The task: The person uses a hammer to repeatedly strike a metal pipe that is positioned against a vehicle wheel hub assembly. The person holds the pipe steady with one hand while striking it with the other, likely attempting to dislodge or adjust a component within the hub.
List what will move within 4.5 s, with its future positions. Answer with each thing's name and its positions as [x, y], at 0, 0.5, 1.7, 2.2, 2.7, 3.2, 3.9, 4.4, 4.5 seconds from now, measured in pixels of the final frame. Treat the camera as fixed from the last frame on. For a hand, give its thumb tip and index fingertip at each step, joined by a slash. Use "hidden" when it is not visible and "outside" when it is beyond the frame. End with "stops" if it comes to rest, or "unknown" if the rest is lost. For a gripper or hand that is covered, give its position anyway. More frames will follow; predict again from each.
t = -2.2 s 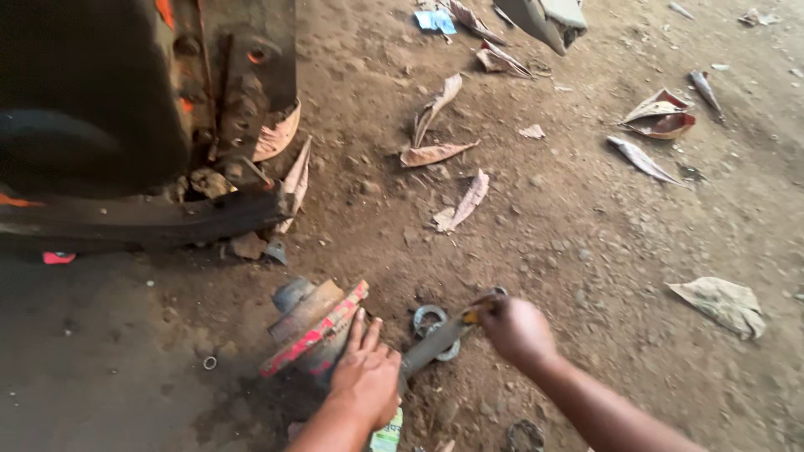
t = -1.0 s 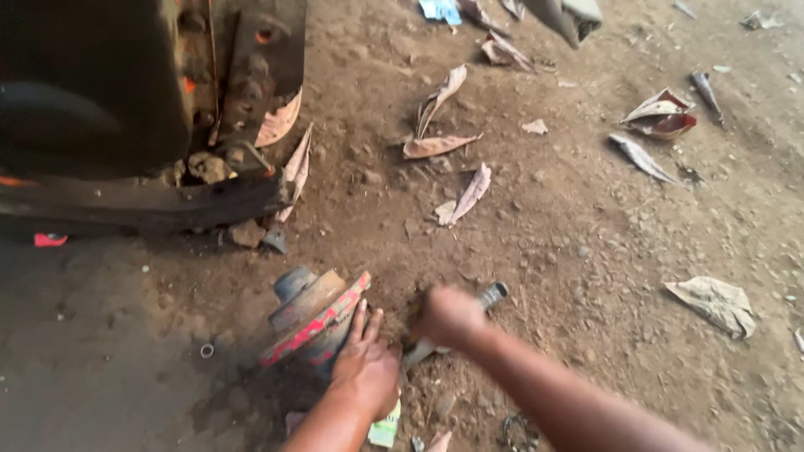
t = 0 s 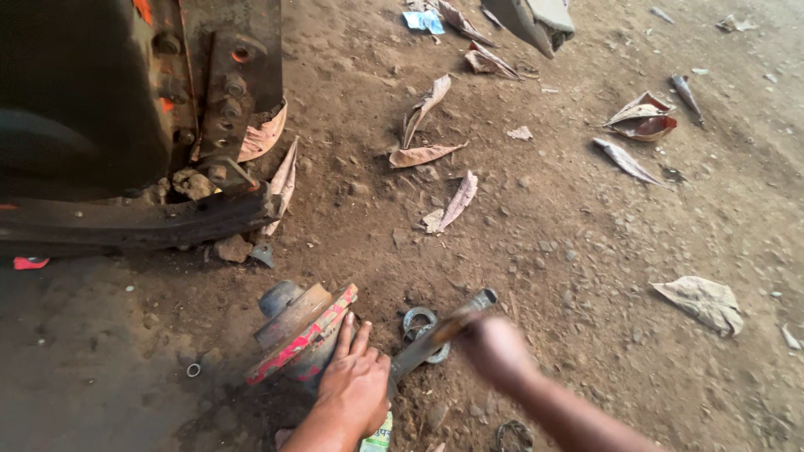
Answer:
yellow and black wire brush: [454, 326] [489, 316] [485, 327] [435, 340] [444, 332] [476, 306] [464, 315] [477, 310] [440, 336]
left hand: [376, 387]/[376, 365] [381, 404]/[376, 369] [411, 411]/[397, 352] [416, 412]/[396, 350] [413, 413]/[398, 358] [413, 417]/[398, 355] [411, 418]/[397, 356] [406, 415]/[394, 351] [403, 415]/[393, 353]
right hand: [452, 332]/[449, 336] [475, 320]/[482, 325] [483, 329]/[491, 345] [436, 344]/[435, 342] [445, 333]/[448, 338] [464, 310]/[462, 317] [457, 321]/[458, 330] [469, 318]/[473, 332] [445, 335]/[451, 348]

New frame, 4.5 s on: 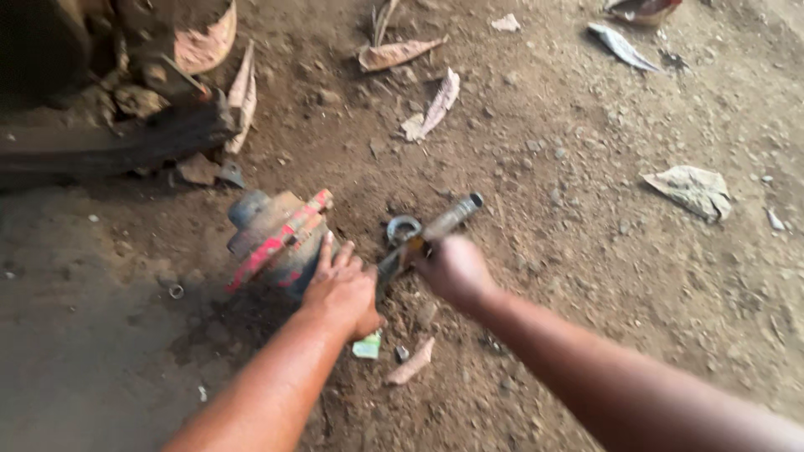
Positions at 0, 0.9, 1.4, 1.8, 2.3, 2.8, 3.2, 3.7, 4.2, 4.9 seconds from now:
yellow and black wire brush: [413, 249] [386, 259] [383, 260] [378, 265] [375, 259] [384, 254] [381, 255] [390, 246] [363, 256] [407, 295]
left hand: [378, 323]/[366, 268] [350, 322]/[348, 267] [335, 289]/[347, 257] [349, 294]/[355, 264] [337, 285]/[345, 251] [338, 286]/[345, 251] [336, 283]/[347, 250] [341, 294]/[347, 256] [338, 289]/[341, 266] [342, 286]/[343, 249]
right hand: [417, 247]/[425, 260] [385, 259]/[404, 260] [374, 266]/[397, 270] [369, 260]/[391, 264] [378, 278]/[382, 275] [384, 277]/[381, 273] [379, 269]/[380, 268] [374, 259]/[390, 263] [366, 267]/[384, 267] [394, 299]/[395, 289]

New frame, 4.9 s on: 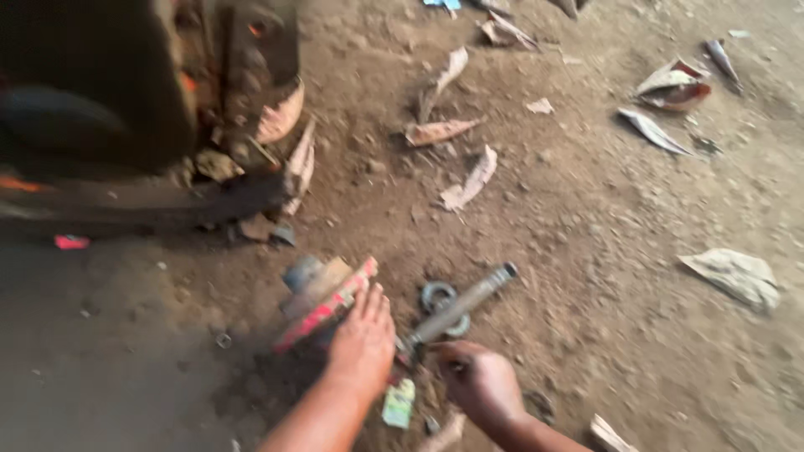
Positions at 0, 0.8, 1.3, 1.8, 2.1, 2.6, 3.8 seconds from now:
yellow and black wire brush: [450, 360] [441, 344] [436, 321] [483, 292] [456, 310] [503, 288] [482, 326]
left hand: [384, 345]/[386, 307] [379, 352]/[384, 312] [371, 351]/[380, 311] [381, 353]/[385, 317] [382, 358]/[386, 320] [381, 354]/[384, 318] [372, 362]/[379, 317]
right hand: [436, 364]/[437, 353] [426, 352]/[438, 357] [429, 340]/[437, 338] [471, 307]/[476, 314] [453, 318]/[458, 320] [489, 299]/[489, 305] [470, 338]/[465, 342]

